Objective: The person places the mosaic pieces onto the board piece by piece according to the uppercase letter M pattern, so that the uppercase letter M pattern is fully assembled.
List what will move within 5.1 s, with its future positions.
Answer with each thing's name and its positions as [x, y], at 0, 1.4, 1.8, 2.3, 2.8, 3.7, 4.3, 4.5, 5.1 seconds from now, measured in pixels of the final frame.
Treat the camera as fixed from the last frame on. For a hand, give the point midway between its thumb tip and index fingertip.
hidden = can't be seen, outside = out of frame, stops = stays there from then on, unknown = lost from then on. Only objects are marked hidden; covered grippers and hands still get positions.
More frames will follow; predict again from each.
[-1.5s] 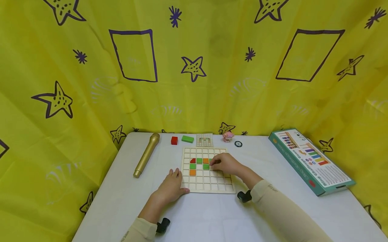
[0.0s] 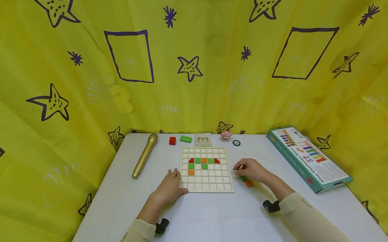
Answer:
green square mosaic tile: [244, 178] [244, 178] [244, 178] [239, 173] [231, 168] [220, 166] stops
right hand: [237, 172] [247, 179] [247, 178] [243, 172] [235, 167] [224, 164] stops

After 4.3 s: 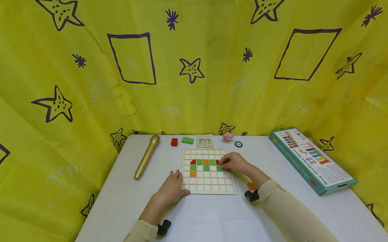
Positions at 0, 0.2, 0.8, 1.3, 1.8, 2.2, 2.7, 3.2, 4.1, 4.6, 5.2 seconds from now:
right hand: [223, 167] [223, 168] [224, 168] [232, 172] [242, 178] [246, 181] [249, 186] [252, 187] [255, 188] [252, 184] unknown

